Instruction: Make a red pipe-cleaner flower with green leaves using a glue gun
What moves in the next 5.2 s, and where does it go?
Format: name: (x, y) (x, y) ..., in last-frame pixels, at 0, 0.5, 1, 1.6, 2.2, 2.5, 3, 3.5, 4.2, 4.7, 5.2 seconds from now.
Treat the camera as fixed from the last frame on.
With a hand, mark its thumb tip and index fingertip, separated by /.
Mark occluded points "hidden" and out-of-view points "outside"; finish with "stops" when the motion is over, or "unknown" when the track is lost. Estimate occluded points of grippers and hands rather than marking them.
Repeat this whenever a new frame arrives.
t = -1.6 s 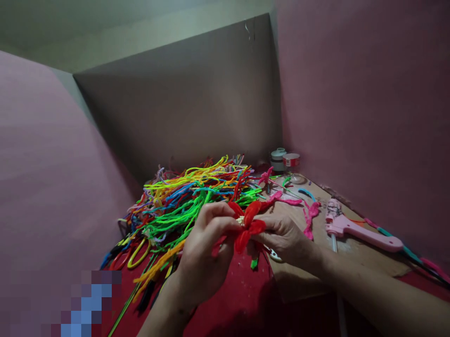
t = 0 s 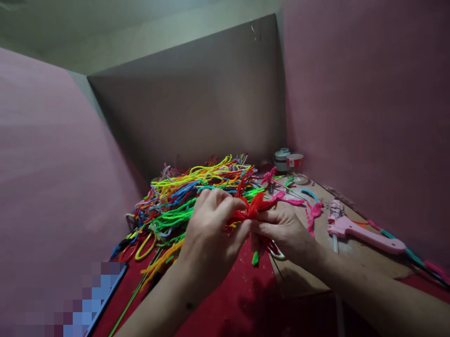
red pipe-cleaner flower: (252, 211) (251, 208) (245, 205) (247, 208) (228, 198) (223, 200) (228, 203) (232, 204) (233, 205) (236, 207) (250, 215)
small white spool with holes: (277, 254) (277, 254) (277, 254) (276, 248) (275, 244) (272, 235) (251, 218) (255, 218) (264, 226) (269, 228) (268, 236)
left hand: (247, 218)/(247, 214) (249, 214)/(251, 214) (251, 222)/(252, 225) (264, 224)/(265, 229) (236, 205)/(235, 204) (228, 207)/(228, 206) (234, 212)/(237, 209) (238, 214)/(241, 208) (241, 215)/(241, 212) (243, 215)/(244, 214) (258, 228)/(258, 225)
right hand: (248, 226)/(251, 239) (251, 216)/(247, 230) (253, 218)/(253, 229) (258, 220)/(261, 222) (277, 249)/(268, 239) (274, 243)/(261, 221) (252, 225)/(250, 205) (250, 226)/(254, 208) (255, 222)/(249, 222) (258, 220)/(258, 225) (256, 224)/(257, 230)

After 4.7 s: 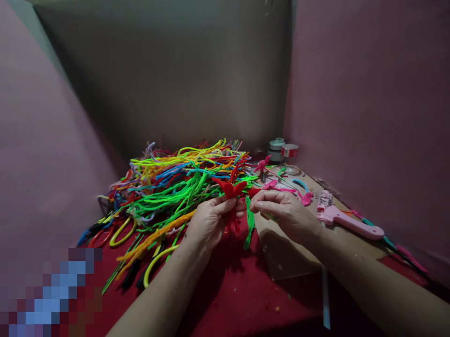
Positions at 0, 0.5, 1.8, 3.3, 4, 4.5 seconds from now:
red pipe-cleaner flower: (231, 191) (246, 200) (247, 197) (252, 194) (250, 196) (259, 201)
small white spool with holes: (266, 213) (264, 222) hidden (264, 224) (265, 224) (271, 226)
left hand: (239, 200)/(240, 199) (255, 213)/(253, 211) (242, 207)/(245, 218) (250, 203)/(248, 212) (249, 205)/(247, 221) (252, 213)/(250, 231)
right hand: (256, 205)/(255, 210) (252, 210)/(253, 215) (247, 211)/(240, 209) (253, 199)/(243, 208) (253, 206)/(247, 203) (257, 218)/(257, 213)

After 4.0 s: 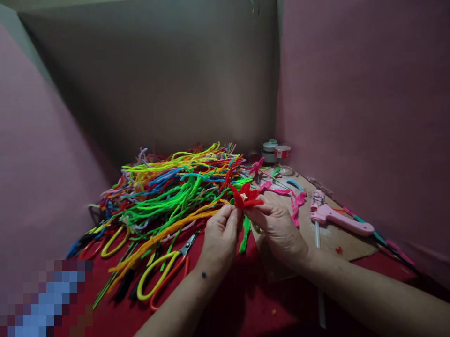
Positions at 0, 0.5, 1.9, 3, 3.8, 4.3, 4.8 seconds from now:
red pipe-cleaner flower: (243, 199) (251, 205) (247, 199) (243, 196) (246, 195) (247, 198) (248, 199)
left hand: (242, 209)/(241, 224) (244, 217)/(243, 235) (242, 212)/(240, 211) (245, 210)/(243, 222) (242, 217)/(246, 204) (240, 217)/(245, 209) (245, 214)/(245, 218)
right hand: (246, 209)/(240, 207) (250, 222)/(250, 216) (247, 210)/(243, 204) (247, 206)/(243, 206) (243, 208)/(240, 206) (245, 212)/(244, 207) (246, 215)/(246, 213)

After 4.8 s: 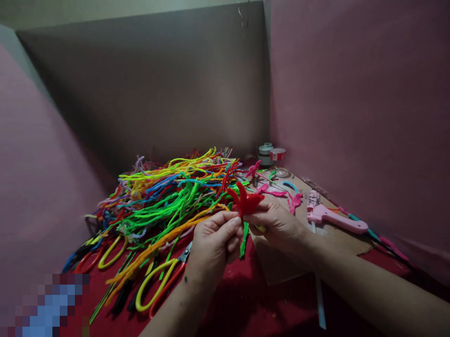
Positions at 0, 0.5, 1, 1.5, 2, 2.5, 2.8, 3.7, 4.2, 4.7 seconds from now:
left hand: (241, 218)/(242, 222) (237, 219)/(242, 218) (239, 218)/(240, 230) (243, 219)/(242, 217) (240, 214)/(241, 228) (240, 215)/(241, 230) (243, 216)/(246, 232) (244, 219)/(245, 229) (239, 219)/(243, 224) (244, 220)/(247, 232)
right hand: (243, 218)/(243, 216) (240, 213)/(236, 207) (244, 218)/(240, 213) (241, 209)/(244, 213) (243, 214)/(241, 208) (244, 214)/(246, 213) (245, 215)/(244, 213) (246, 217)/(245, 217) (243, 218)/(240, 214) (246, 217)/(243, 220)

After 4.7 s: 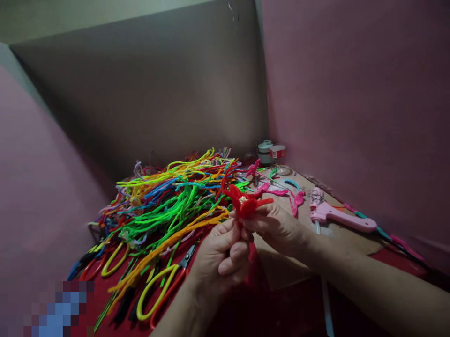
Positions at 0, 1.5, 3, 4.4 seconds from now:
red pipe-cleaner flower: (245, 204) (248, 204) (250, 200) (250, 196)
right hand: (244, 223)/(241, 225) (240, 220)/(237, 217) stops

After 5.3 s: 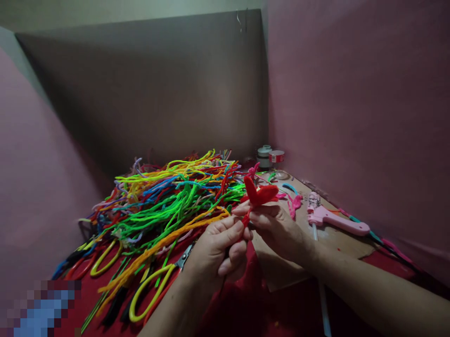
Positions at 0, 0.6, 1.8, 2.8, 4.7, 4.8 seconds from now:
red pipe-cleaner flower: (256, 196) (249, 196) (258, 191) (257, 195) (243, 216) (244, 209)
left hand: (244, 222)/(249, 236) (244, 223)/(246, 235) (250, 226)/(253, 232) (252, 228)/(257, 240) (231, 227)/(230, 239) (232, 223)/(235, 234)
right hand: (249, 215)/(239, 213) (243, 215)/(232, 211) (247, 214)/(239, 217) (246, 220)/(233, 218) (244, 222)/(237, 235) (244, 220)/(236, 234)

